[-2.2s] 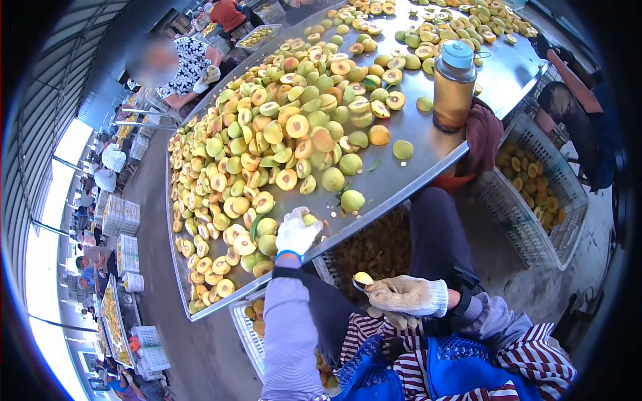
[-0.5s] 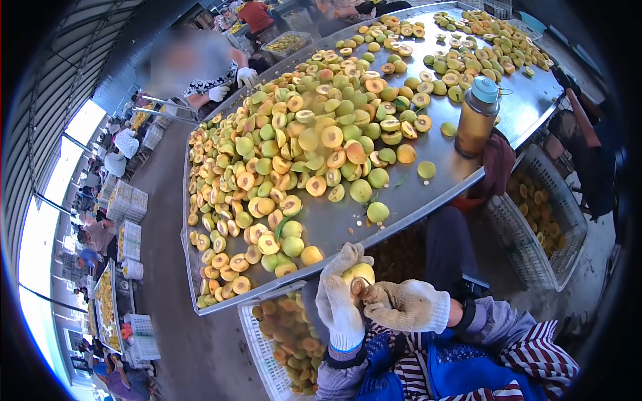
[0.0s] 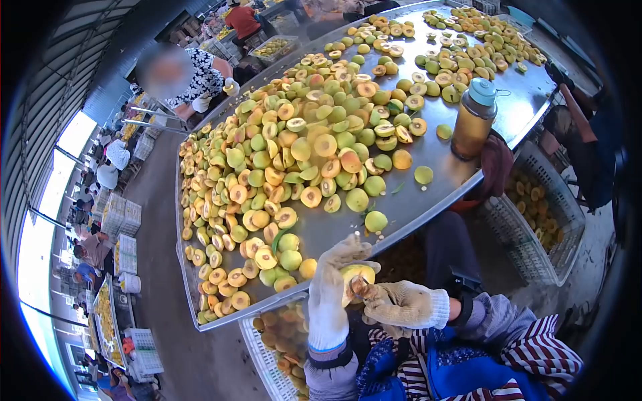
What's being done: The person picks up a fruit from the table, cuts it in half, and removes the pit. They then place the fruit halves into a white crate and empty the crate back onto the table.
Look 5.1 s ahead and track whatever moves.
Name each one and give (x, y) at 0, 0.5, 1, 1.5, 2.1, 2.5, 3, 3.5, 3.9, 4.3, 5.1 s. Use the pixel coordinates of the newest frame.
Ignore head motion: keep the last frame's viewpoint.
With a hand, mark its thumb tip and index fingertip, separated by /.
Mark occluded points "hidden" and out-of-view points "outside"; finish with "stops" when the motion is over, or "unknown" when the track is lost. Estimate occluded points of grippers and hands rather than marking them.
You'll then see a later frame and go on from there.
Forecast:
metal loop pitting tool: (359, 286) (374, 294) (391, 297) (387, 299) (369, 310) (355, 304) (355, 293) (351, 295) (354, 305) hidden hidden
yellow-green peach half: (357, 280) (370, 280) (394, 280) (392, 290) (361, 290) hidden hidden hidden hidden hidden hidden
yellow peach half: (285, 284) (285, 284) (285, 284) (285, 284) (285, 284) (281, 279) (307, 251) (344, 293) (356, 295) (350, 288) hidden
left hand: (331, 265)/(349, 245) (356, 273)/(363, 253) (383, 277)/(386, 257) (364, 283)/(388, 265) (324, 276)/(355, 262) (290, 278)/(275, 275) (286, 250)/(300, 236) (307, 279)/(342, 264) (327, 287)/(354, 273) (341, 298)/(332, 274) (337, 297)/(335, 283)
right hand: (369, 308)/(371, 318) (382, 306)/(385, 334) (402, 295)/(407, 329) (405, 300)/(417, 336) (390, 309)/(391, 342) (369, 311)/(378, 336) (367, 313)/(362, 318) (360, 324)/(356, 312) (362, 330)/(365, 327) (383, 302)/(377, 310) (371, 311)/(360, 318)

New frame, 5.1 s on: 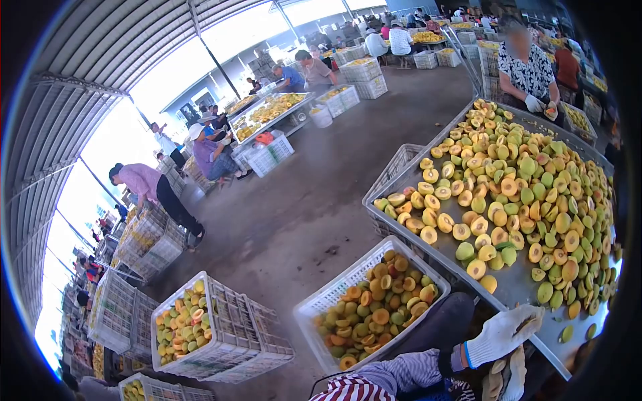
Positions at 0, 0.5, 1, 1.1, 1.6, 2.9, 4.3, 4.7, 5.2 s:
metal loop pitting tool: hidden hidden hidden hidden hidden (516, 340) (530, 341) (531, 343) (538, 340)
orange-yellow peach half: (488, 284) (488, 284) (488, 284) (488, 284) (488, 284) (497, 281) (528, 336) (536, 336) (534, 335)
left hand: (536, 323)/(536, 315) (546, 326)/(540, 324) (545, 330)/(549, 314) (545, 329)/(546, 322) (536, 341)/(545, 338) (508, 289)/(501, 274) (548, 318)/(549, 313) (544, 338)/(554, 320) (551, 325)/(556, 312)
right hand: (516, 352)/(503, 349) (515, 358)/(504, 349) (508, 372)/(517, 355) (523, 361)/(515, 357) (530, 365)/(511, 371) (512, 355)/(497, 365) (522, 357)/(506, 370) (523, 358)/(506, 376) (533, 355)/(515, 369)

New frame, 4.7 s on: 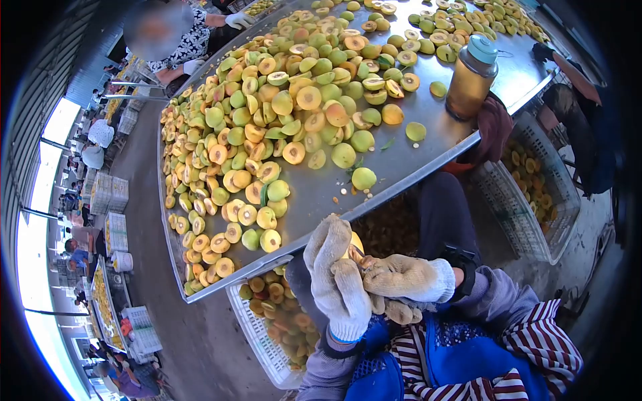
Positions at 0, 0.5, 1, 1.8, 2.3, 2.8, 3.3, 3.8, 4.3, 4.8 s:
metal loop pitting tool: (358, 259) (358, 251) (352, 259) (363, 266) (375, 286) (356, 295) (338, 278) (331, 266) (338, 267) (363, 234)
orange-yellow peach half: (353, 248) (349, 249) (346, 256) (355, 253) (376, 267) (354, 266) hidden hidden hidden hidden
pale yellow peach half: (270, 241) (270, 241) (270, 241) (270, 241) (270, 241) (270, 241) (269, 239) (303, 248) (332, 261) (347, 269)
left hand: (343, 271)/(336, 231) (328, 259)/(334, 213) (296, 242)/(338, 223) (342, 255)/(340, 222) (353, 261)/(377, 233) (309, 248)/(356, 233) (273, 241)/(254, 241) (297, 248)/(297, 222) (303, 263)/(317, 236) (343, 267)/(330, 233)
right hand: (368, 282)/(381, 307) (369, 276)/(377, 297) (361, 291)/(365, 275) (373, 286)/(381, 307) (388, 288)/(398, 322) (380, 293)/(390, 327) (352, 293)/(359, 311) (340, 294)/(341, 291) (344, 295)/(341, 294) (364, 267)/(359, 270)

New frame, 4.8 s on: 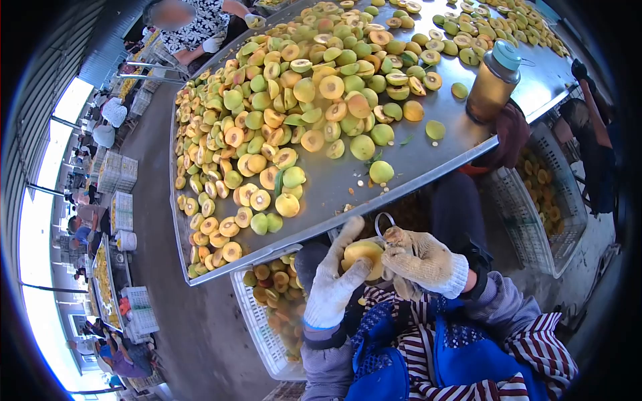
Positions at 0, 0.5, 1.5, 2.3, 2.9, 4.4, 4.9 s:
metal loop pitting tool: (384, 225) (355, 262) (367, 259) (357, 237) (350, 185) stops
pale yellow peach half: (363, 260) (346, 258) (358, 244) hidden hidden hidden hidden
bunch of peach halves: hidden hidden hidden hidden (227, 181) (227, 181) (239, 175)
left hand: (362, 256)/(348, 222) (311, 252)/(331, 225) (350, 246)/(350, 219) (221, 249)/(216, 245) (236, 230)/(226, 216) (199, 201)/(192, 196) (218, 169)/(213, 175)
right hand: (384, 258)/(377, 261) (363, 294)/(356, 286) (368, 279)/(377, 306) (359, 263)/(360, 258) (349, 202)/(355, 206) stops

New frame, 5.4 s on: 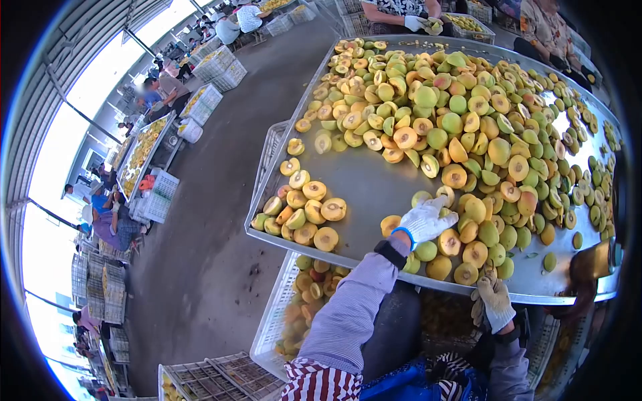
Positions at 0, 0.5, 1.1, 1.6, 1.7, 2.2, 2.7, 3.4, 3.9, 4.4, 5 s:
metal loop pitting tool: (488, 271) (490, 268) hidden hidden hidden hidden (456, 359) (469, 368) (480, 391) (497, 369) (481, 356)
orange peach half: (391, 226) (391, 226) (389, 215) (405, 235) (410, 253) (453, 284) (422, 310) (431, 333) (449, 349) (353, 279) hidden
yellow-green peach half: (438, 267) (438, 267) (438, 267) (438, 267) (438, 267) (438, 267) (438, 267) (438, 267) (438, 267) (438, 267) (432, 279)
left hand: (453, 215)/(440, 199) (338, 232)/(316, 211) (404, 223)/(387, 206) (438, 256)/(426, 234) (437, 280)/(431, 257) (450, 334)/(454, 307) (430, 335)/(459, 316) (483, 357)/(494, 340) (511, 375)/(512, 364) (409, 297)/(398, 284) (448, 283)/(450, 265)
right hand: (481, 282)/(479, 290) (482, 280)/(480, 293) (482, 284)/(478, 295) (483, 288)/(480, 296) (482, 287)/(480, 295) (483, 289)/(479, 295) (445, 389)/(448, 372) (463, 396)/(449, 400) (485, 396)/outside (504, 384)/outside (478, 378)/(465, 385)

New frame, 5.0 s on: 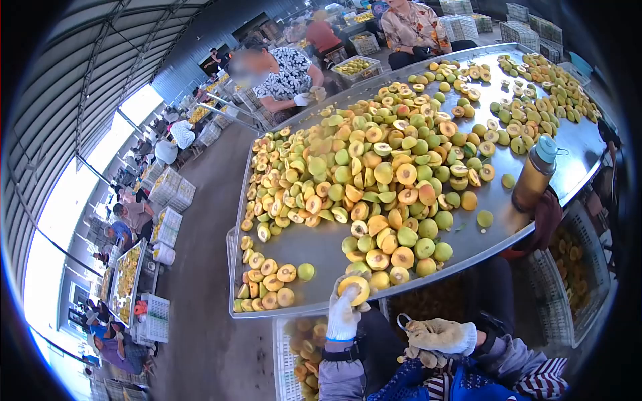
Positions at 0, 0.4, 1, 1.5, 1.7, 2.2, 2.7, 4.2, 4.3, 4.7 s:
metal loop pitting tool: (404, 322) (403, 317) (407, 318) (425, 316) (424, 310) (435, 316) hidden (422, 316) (425, 308) (417, 307)
yellow-green peach half: (353, 290) (383, 302) (402, 317) (424, 309) (424, 303) (434, 303) (431, 309) (379, 324) hidden hidden
left hand: (354, 286)/(356, 274) (366, 295)/(378, 278) (385, 310)/(396, 286) (423, 317)/(422, 285) (421, 299)/(425, 279) (430, 303)/(437, 280) (428, 299)/(434, 288) (363, 307)/(382, 301) (353, 312)/(341, 301) (363, 273)/(357, 260)
right hand: (412, 339)/(411, 350) (407, 339)/(407, 340) (411, 340)/(409, 350) (427, 336)/(430, 354) (428, 329)/(431, 353) (444, 323)/(442, 352) (436, 326)/(430, 358) (438, 324)/(432, 349) (433, 312)/(430, 338) (426, 320)/(425, 340)

